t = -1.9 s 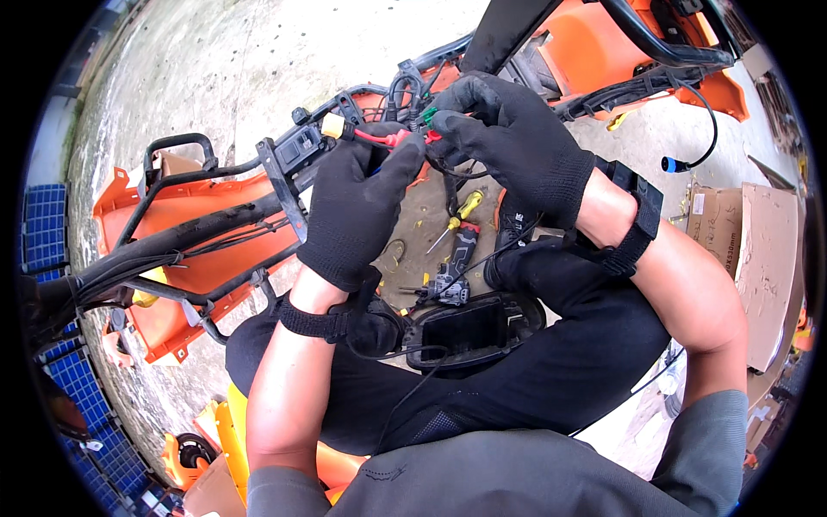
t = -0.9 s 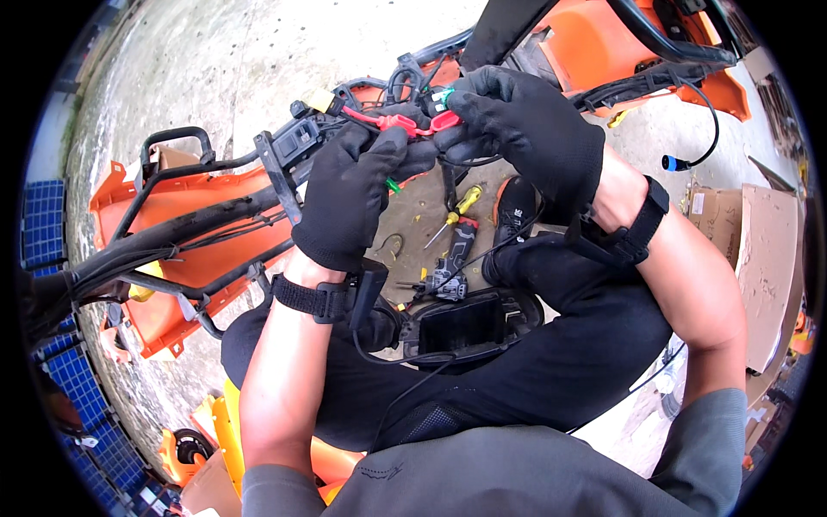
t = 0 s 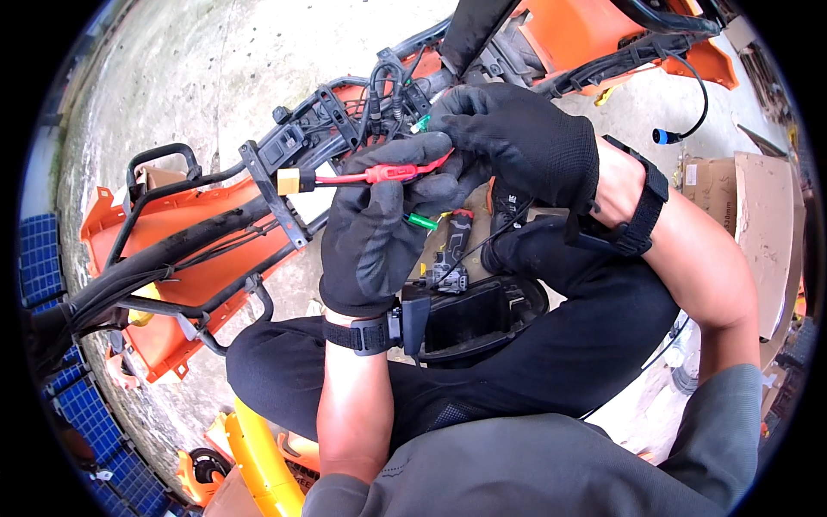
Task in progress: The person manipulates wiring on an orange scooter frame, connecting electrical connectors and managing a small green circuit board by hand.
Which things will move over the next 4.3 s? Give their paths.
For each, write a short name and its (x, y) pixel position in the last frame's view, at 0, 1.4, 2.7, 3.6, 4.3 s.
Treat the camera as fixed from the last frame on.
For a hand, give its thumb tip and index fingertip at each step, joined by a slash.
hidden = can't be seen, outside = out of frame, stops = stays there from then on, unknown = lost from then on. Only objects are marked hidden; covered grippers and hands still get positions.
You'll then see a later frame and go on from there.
red fuse holder cable with yellow connector: (392, 173) (411, 190) (418, 197) (417, 203) (417, 206)
small green blade fuse: (421, 124) (439, 167) (433, 193) (431, 201) (428, 205)
left hand: (386, 181)/(415, 141) (330, 164)/(444, 154) (337, 164)/(445, 157) (360, 172)/(436, 160) (389, 188)/(422, 173)
right hand: (437, 127)/(441, 144) (464, 174)/(471, 179) (462, 202)/(458, 176) (458, 212)/(456, 190) (454, 216)/(443, 188)

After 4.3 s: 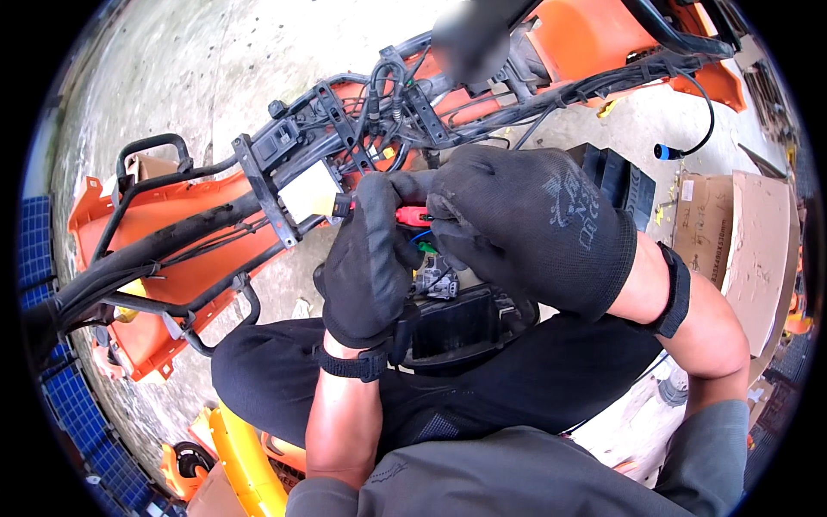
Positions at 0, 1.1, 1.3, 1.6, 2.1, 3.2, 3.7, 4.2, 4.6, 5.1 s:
red fuse holder cable with yellow connector: (412, 216) (399, 211) (399, 210) (401, 209) (403, 211) (412, 218) (414, 192) (419, 192) (428, 201) (434, 208)
small green blade fuse: (425, 217) (401, 208) (400, 204) (402, 203) (405, 206) (416, 216) (413, 174) (422, 203) (436, 226) (441, 236)
left hand: (385, 196)/(419, 181) (358, 187)/(410, 192) (380, 195)/(419, 188) (386, 196)/(422, 190) (370, 200)/(413, 188) (379, 205)/(421, 193) (390, 217)/(396, 168) (386, 195)/(411, 183) (403, 206)/(420, 186) (419, 216)/(430, 191)
right hand: (452, 230)/(442, 201) (457, 228)/(440, 195) (456, 220)/(444, 194) (465, 223)/(443, 188) (459, 220)/(449, 194) (452, 220)/(447, 193) (459, 205)/(450, 188) (455, 199)/(452, 194) (470, 215)/(461, 191) (477, 220)/(467, 187)

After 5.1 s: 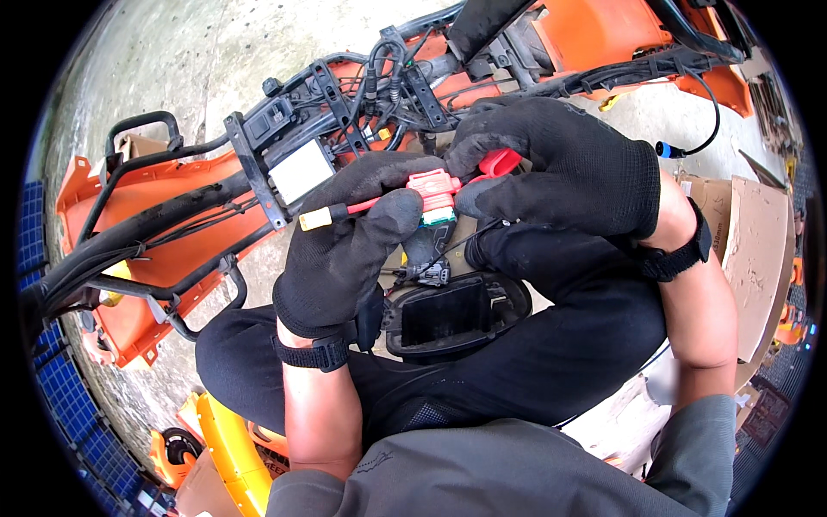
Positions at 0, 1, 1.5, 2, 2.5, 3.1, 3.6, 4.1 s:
red fuse holder cable with yellow connector: (433, 189) (431, 179) (432, 177) (431, 174) (430, 170) (428, 184) (419, 189) (407, 165)
small green blade fuse: (439, 218) (437, 184) (436, 173) (435, 159) (433, 155) hidden hidden (488, 113)
left hand: (417, 195)/(429, 171) (411, 233)/(402, 151) (420, 223)/(415, 151) (416, 194)/(421, 148) (410, 165)/(433, 148) (416, 173)/(438, 162) (423, 176)/(436, 157) (376, 159)/(421, 148)
right hand: (479, 204)/(469, 168) (467, 187)/(461, 174) (468, 184)/(464, 174) (469, 177)/(458, 168) (468, 163)/(463, 135) (466, 190)/(445, 154) (480, 182)/(438, 148) (507, 115)/(475, 73)

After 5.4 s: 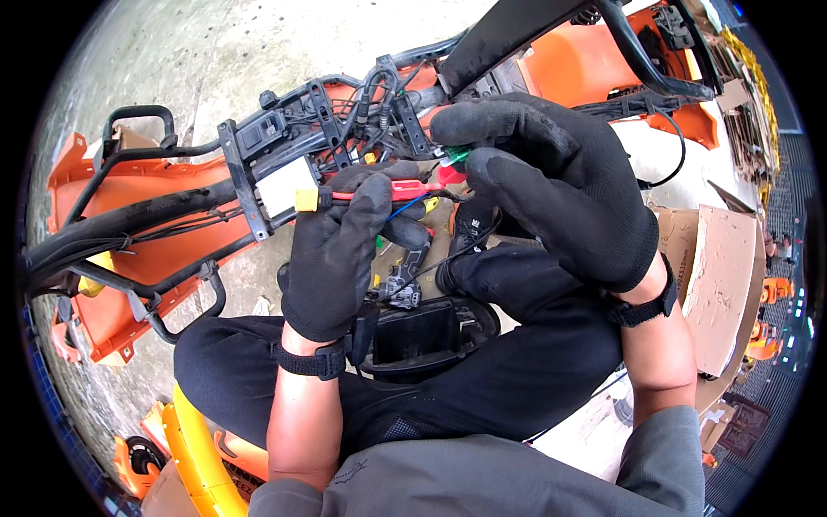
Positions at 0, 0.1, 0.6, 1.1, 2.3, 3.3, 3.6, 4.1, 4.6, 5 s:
small green blade fuse: (456, 155) (452, 147) (447, 156) (440, 160) (426, 177) (428, 181) (428, 181) (426, 184) (442, 187) (429, 190)
left hand: (375, 175)/(411, 168) (379, 177)/(410, 172) (386, 185)/(415, 176) (381, 181)/(411, 175) (392, 190)/(411, 175) (384, 188)/(409, 177) (387, 192)/(412, 173) (390, 189)/(413, 174) stops
right hand: (490, 167)/(456, 128) (488, 166)/(454, 128) (476, 168)/(457, 127) (459, 178)/(451, 124) (441, 195)/(429, 152) (441, 200)/(430, 161) (442, 200)/(432, 161) (442, 204)/(427, 160) (466, 200)/(456, 180) (464, 201)/(457, 176)

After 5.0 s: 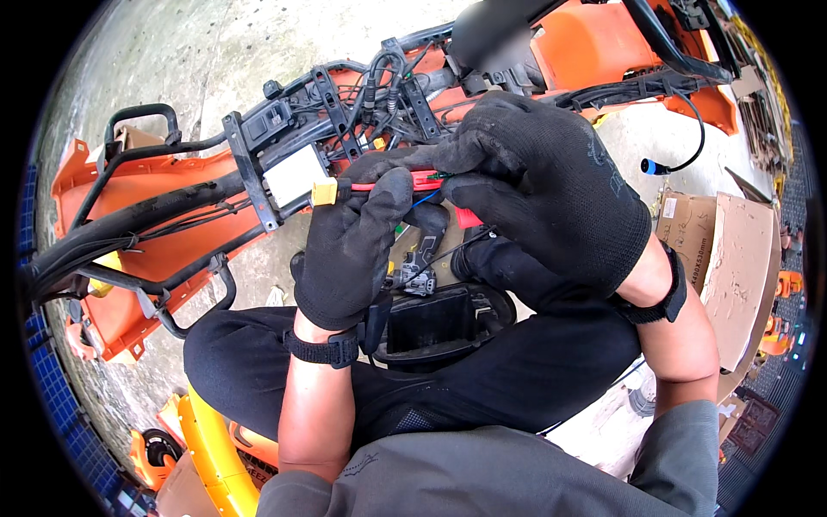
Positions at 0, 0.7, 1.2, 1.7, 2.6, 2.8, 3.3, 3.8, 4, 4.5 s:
small green blade fuse: (438, 176) (439, 178) (441, 179) (440, 181) (439, 192) (435, 193) (432, 189) (437, 189) (437, 190) (434, 194)
left hand: (399, 173)/(425, 159) (405, 175)/(430, 159) (404, 173)/(428, 162) (410, 182)/(429, 163) (406, 185)/(416, 162) (405, 186)/(414, 160) (406, 194)/(414, 158) (414, 208)/(424, 164) (414, 210)/(426, 163) (395, 216)/(412, 172)
right hand: (476, 187)/(468, 161) (472, 194)/(477, 172) (475, 197)/(473, 169) (474, 203)/(462, 170) (465, 195)/(460, 167) (468, 197)/(453, 170) (461, 193)/(457, 170) (466, 188)/(459, 159) (463, 189)/(460, 160) (466, 191)/(465, 166)

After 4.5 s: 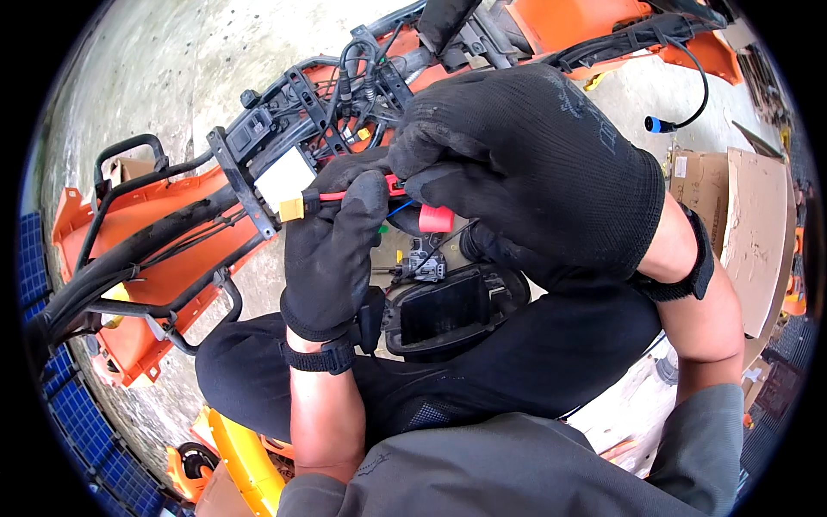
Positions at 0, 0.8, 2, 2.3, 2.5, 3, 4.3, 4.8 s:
red fuse holder cable with yellow connector: (394, 186) (396, 197) (401, 189) (404, 190) (402, 190) (408, 193) (404, 195) (423, 192)
small green blade fuse: (401, 185) hidden (407, 187) (410, 186) (409, 186) (419, 188) (415, 186) (436, 114)
left hand: (375, 211)/(384, 162) (383, 189)/(400, 166) (379, 181)/(398, 161) (381, 181)/(398, 163) (378, 180)/(396, 165) (373, 179)/(409, 166) (366, 180)/(403, 170) (396, 189)/(416, 163)
right hand: (436, 176)/(431, 148) (436, 188)/(429, 167) (438, 183)/(436, 162) (442, 180)/(439, 158) (449, 176)/(439, 158) (463, 187)/(445, 161) (462, 186)/(438, 159) (450, 107)/(404, 77)

